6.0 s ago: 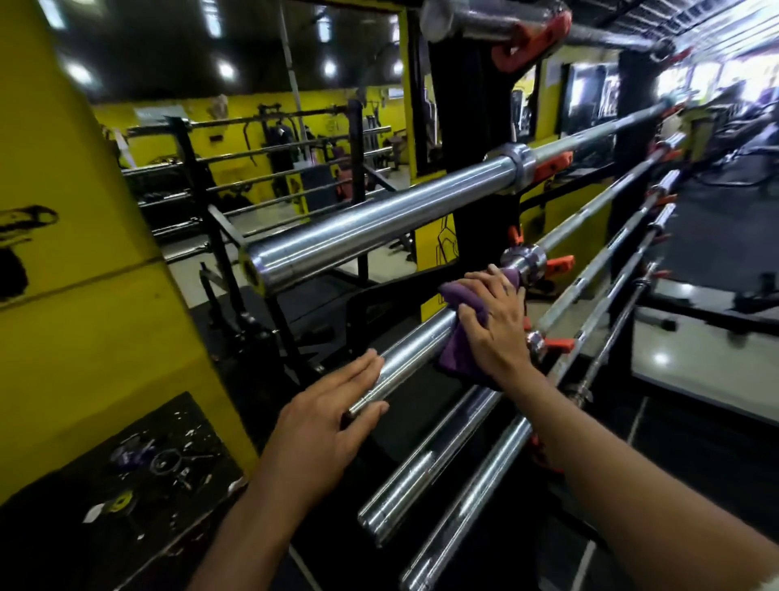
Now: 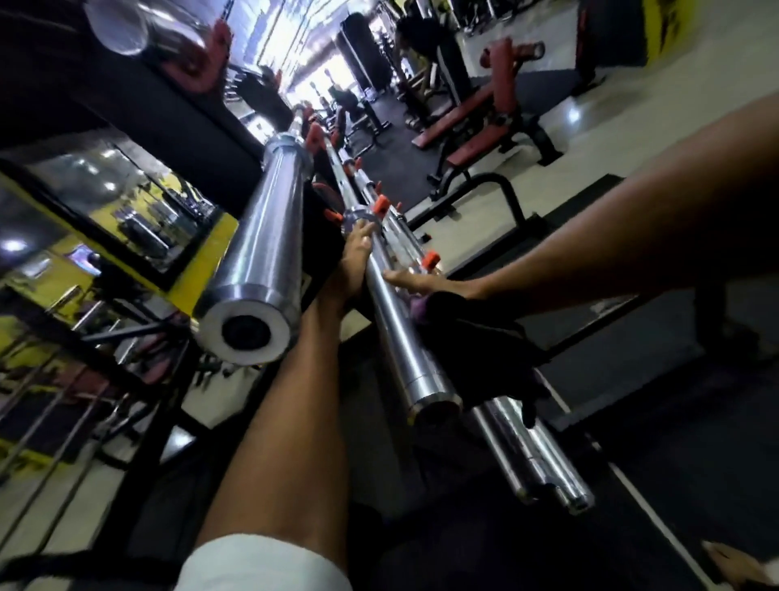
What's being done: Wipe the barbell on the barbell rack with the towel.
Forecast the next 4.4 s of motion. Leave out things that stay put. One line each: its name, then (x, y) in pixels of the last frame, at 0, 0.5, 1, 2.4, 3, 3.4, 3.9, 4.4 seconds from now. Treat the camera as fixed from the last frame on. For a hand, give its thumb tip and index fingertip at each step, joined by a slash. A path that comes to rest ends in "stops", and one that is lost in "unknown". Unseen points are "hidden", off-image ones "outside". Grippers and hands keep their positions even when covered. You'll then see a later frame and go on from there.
purple towel: hidden hidden (622, 314) outside outside (737, 53) (574, 95) (488, 108)

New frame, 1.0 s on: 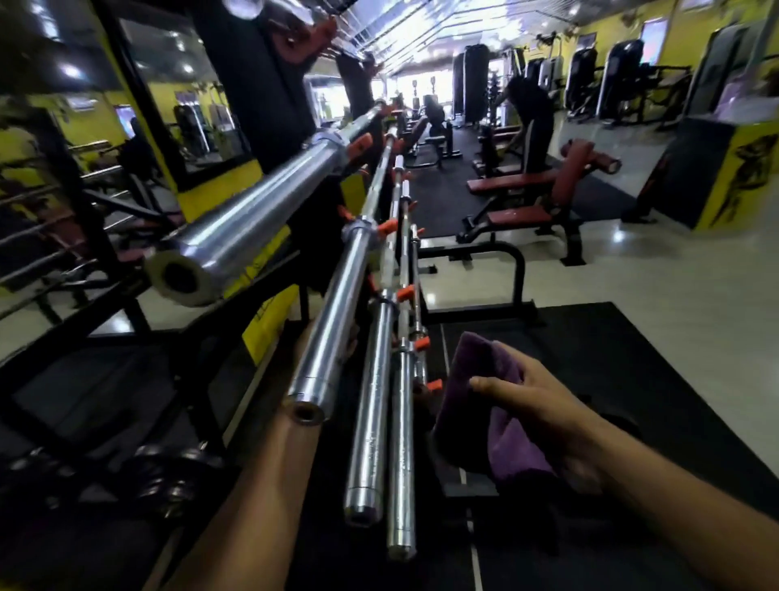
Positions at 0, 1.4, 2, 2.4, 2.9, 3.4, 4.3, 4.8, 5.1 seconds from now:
purple towel: (489, 414) outside outside (744, 264) (606, 222) (534, 193) (459, 178) (439, 174) (433, 169)
left hand: (354, 328)/(353, 319) outside (768, 298)/(753, 290) (670, 281)/(651, 277) (576, 244)/(560, 241) (545, 192)/(528, 193) (457, 192)/(456, 190) (436, 172)/(432, 174) (427, 170)/(428, 167)
right hand: (482, 389)/(474, 367) outside outside (725, 253)/(733, 251) (596, 216)/(600, 213) (523, 186)/(522, 184) (460, 166)/(461, 167) (443, 169)/(442, 168) (434, 162)/(435, 162)

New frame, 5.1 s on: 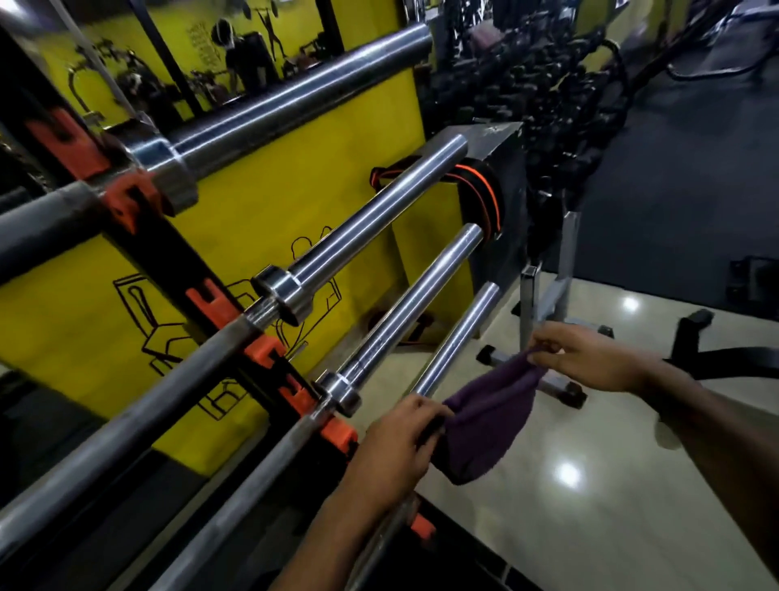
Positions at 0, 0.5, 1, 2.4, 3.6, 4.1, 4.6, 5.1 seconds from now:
purple towel: (487, 418) (510, 384) (533, 307) (444, 267) (416, 303) (413, 303) (417, 301) (374, 343)
left hand: (443, 428)/(455, 414) (471, 297)/(487, 299) (419, 311)/(421, 271) (408, 336)/(408, 291) (358, 388)/(360, 361) (359, 389)/(360, 361) (328, 414)/(331, 378) (322, 424)/(324, 387)
right hand: (530, 355)/(528, 364) (553, 367)/(525, 369) (552, 266)/(532, 270) (436, 260)/(431, 252) (409, 320)/(400, 291) (404, 323)/(400, 290) (403, 295)/(400, 280) (334, 349)/(362, 348)

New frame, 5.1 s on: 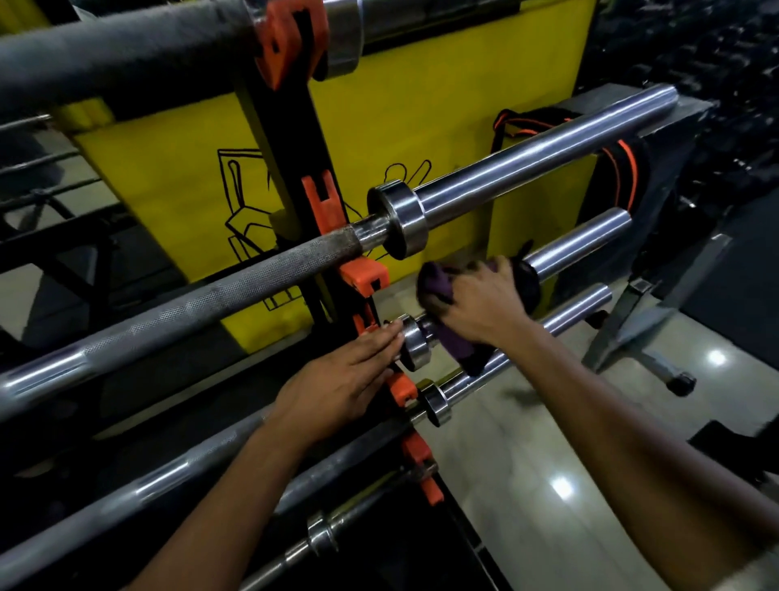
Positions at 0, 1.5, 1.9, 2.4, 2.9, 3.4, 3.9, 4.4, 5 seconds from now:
purple towel: (463, 307) (513, 426) (542, 383) (591, 376) (594, 297) (578, 252) (579, 242) (584, 243) (538, 273)
left hand: (386, 371)/(399, 333) (450, 392)/(454, 316) (550, 347)/(557, 340) (544, 322)/(568, 271) (501, 301)/(546, 257) (499, 299)/(547, 255) (513, 291)/(546, 247) (500, 297)/(543, 252) (431, 355)/(455, 323)
right hand: (421, 297)/(446, 306) (508, 381)/(497, 365) (628, 381)/(628, 374) (660, 364)/(623, 337) (658, 285)/(618, 272) (614, 250)/(562, 245) (621, 210)/(567, 224) (606, 217)/(564, 232) (577, 228)/(547, 252)

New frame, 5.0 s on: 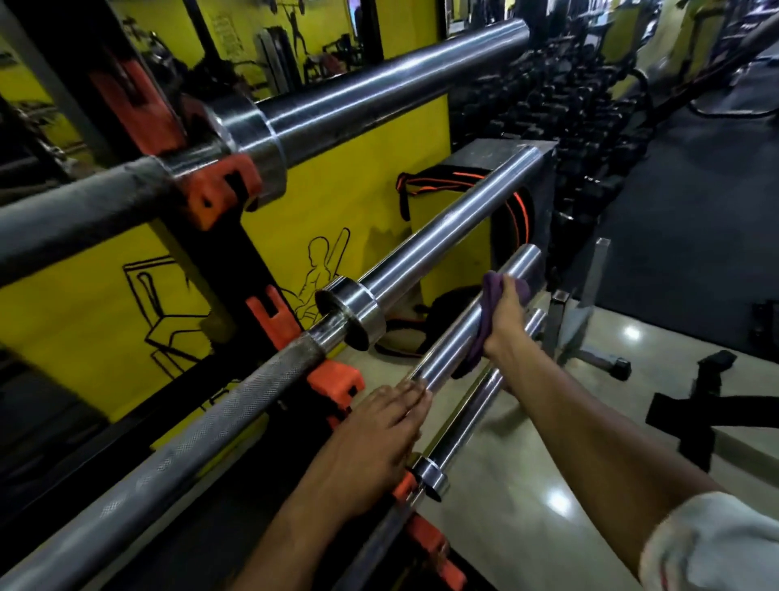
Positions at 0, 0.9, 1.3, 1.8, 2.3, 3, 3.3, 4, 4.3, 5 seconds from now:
purple towel: (484, 317) (449, 367) (445, 386) (441, 402) (469, 469) (412, 389) (439, 494) (435, 415) (407, 447) (378, 557)
left hand: (417, 433)/(430, 391) (372, 485)/(390, 426) (309, 541)/(330, 481) (315, 534)/(332, 479) (317, 535)/(331, 477) (320, 532)/(333, 477) (316, 533)/(330, 477) (305, 544)/(333, 477) (287, 563)/(333, 475) outside
right hand: (506, 272)/(485, 296) (454, 324)/(441, 341) (451, 338)/(427, 350) (441, 352)/(432, 362) (431, 432)/(447, 445) (362, 423)/(368, 389) (432, 432)/(420, 441) (402, 461)/(413, 439) (377, 501)/(381, 454) (406, 526)/(335, 536)

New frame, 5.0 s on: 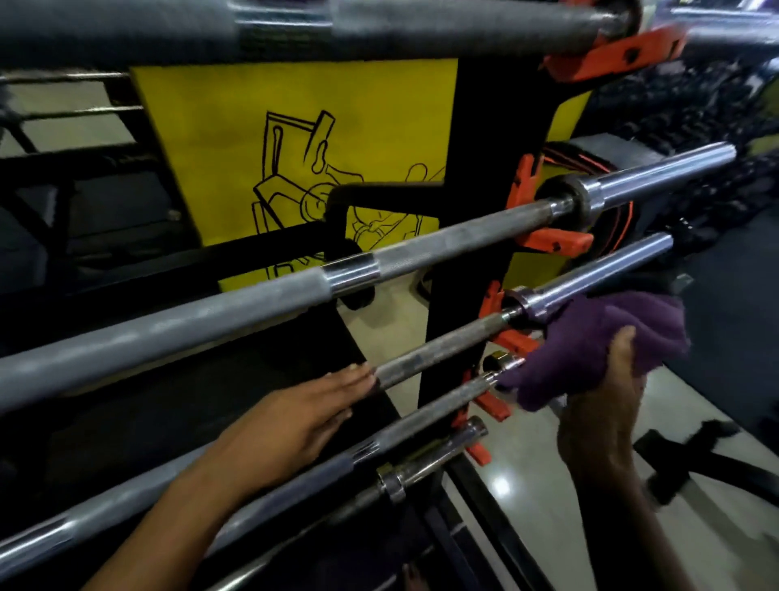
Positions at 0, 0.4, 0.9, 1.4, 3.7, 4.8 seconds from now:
purple towel: (590, 344) (410, 346) (404, 341) (466, 315) (413, 369) (319, 386)
left hand: (346, 413)/(377, 376) (278, 439)/(333, 401) (289, 434)/(337, 398) (270, 446)/(320, 408) (263, 465)/(301, 421) (262, 455)/(270, 408)
right hand: (613, 335)/(571, 319) (384, 362)/(411, 336) (382, 351)/(413, 344) (442, 320)/(466, 323) (446, 336)/(420, 341) (318, 411)/(327, 377)

